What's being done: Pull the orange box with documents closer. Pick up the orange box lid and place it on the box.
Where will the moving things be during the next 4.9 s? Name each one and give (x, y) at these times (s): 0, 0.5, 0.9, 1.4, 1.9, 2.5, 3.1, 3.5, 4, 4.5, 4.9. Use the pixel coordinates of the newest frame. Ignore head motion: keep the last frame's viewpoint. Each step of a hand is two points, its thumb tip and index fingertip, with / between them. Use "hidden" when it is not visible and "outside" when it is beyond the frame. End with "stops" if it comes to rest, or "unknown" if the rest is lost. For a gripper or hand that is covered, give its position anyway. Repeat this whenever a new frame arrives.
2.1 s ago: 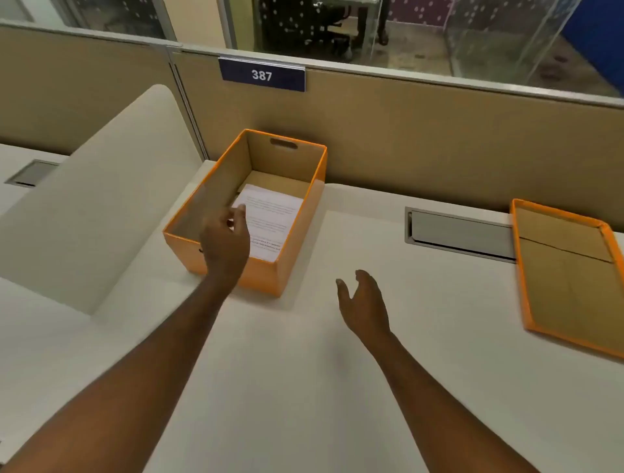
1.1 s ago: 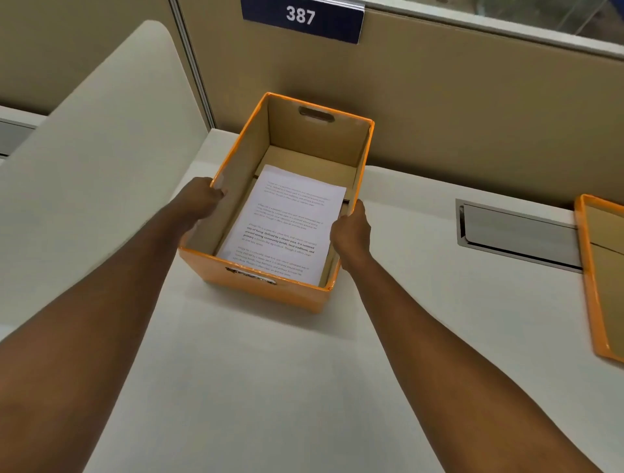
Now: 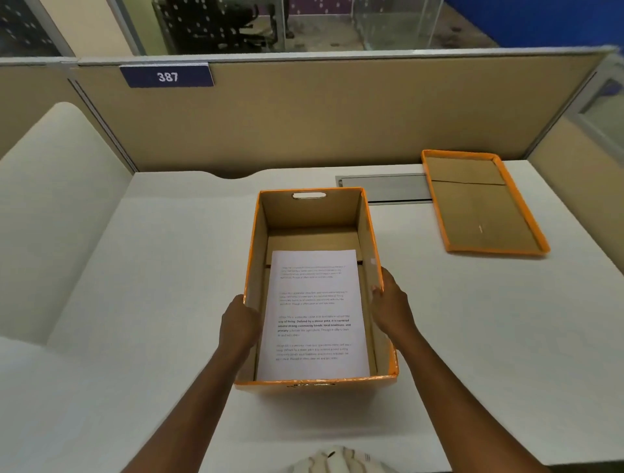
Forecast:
orange box with documents: (314, 291) (331, 292) (326, 386) stops
orange box lid: (482, 203) (482, 203) (482, 203) (482, 203) (466, 208) (469, 210) (473, 217) (419, 192) (385, 235) (327, 280) (325, 283)
left hand: (251, 309)/(249, 302) (267, 308)/(255, 303) (414, 241)/(402, 238) (465, 233)/(449, 240) (452, 224)/(444, 224) (439, 236)/(448, 233) (569, 178)/(538, 203) (484, 214)/(472, 206) (363, 239)/(361, 216) (290, 295)/(265, 278) (279, 289)/(264, 276)
right hand: (373, 287)/(382, 264) (376, 286)/(388, 270) (429, 262)/(435, 261) (518, 245)/(535, 244) (532, 228)/(544, 234) (560, 232)/(556, 230) (575, 229)/(584, 215) (502, 248)/(503, 231) (477, 263)/(469, 271) (395, 294)/(403, 294) (380, 293)/(399, 295)

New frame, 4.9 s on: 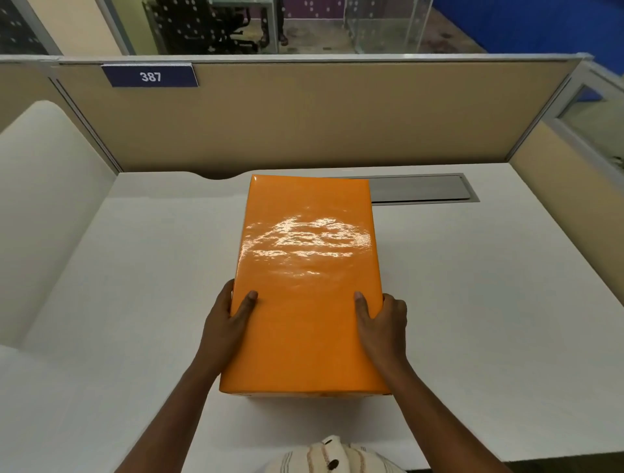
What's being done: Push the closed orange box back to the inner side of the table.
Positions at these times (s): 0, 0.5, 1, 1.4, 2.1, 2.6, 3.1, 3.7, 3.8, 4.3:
orange box with documents: (307, 395) (307, 395) (307, 395) (307, 395) (307, 395) (307, 395) (307, 395) (307, 395) (307, 395) (314, 382)
left hand: (256, 288)/(243, 275) (244, 289)/(237, 276) (246, 282)/(239, 271) (247, 283)/(238, 278) (248, 231)/(242, 218) (265, 200)/(251, 186) (267, 206)/(251, 191) (243, 248)/(229, 245) (238, 277)/(229, 274) (232, 319)/(239, 308)
right hand: (357, 292)/(377, 294) (350, 290)/(372, 293) (348, 286)/(371, 287) (345, 284)/(373, 283) (323, 239)/(343, 218) (319, 204)/(339, 187) (320, 203)/(339, 186) (355, 239)/(362, 232) (355, 268)/(365, 256) (372, 301)/(369, 286)

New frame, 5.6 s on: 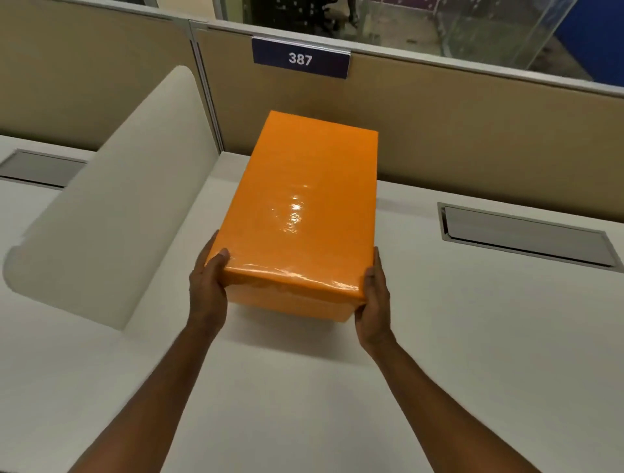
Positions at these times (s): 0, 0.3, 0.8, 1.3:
orange box with documents: (290, 304) (256, 275) (225, 254) (219, 249)
orange box lid: (305, 202) (267, 181) (237, 169) (227, 163)
left hand: (222, 252)/(223, 233) (189, 227)/(195, 214) (153, 213)/(160, 206) (139, 202)/(155, 214)
right hand: (364, 266)/(371, 249) (312, 235)/(328, 219) (271, 215)/(293, 204) (253, 214)/(281, 198)

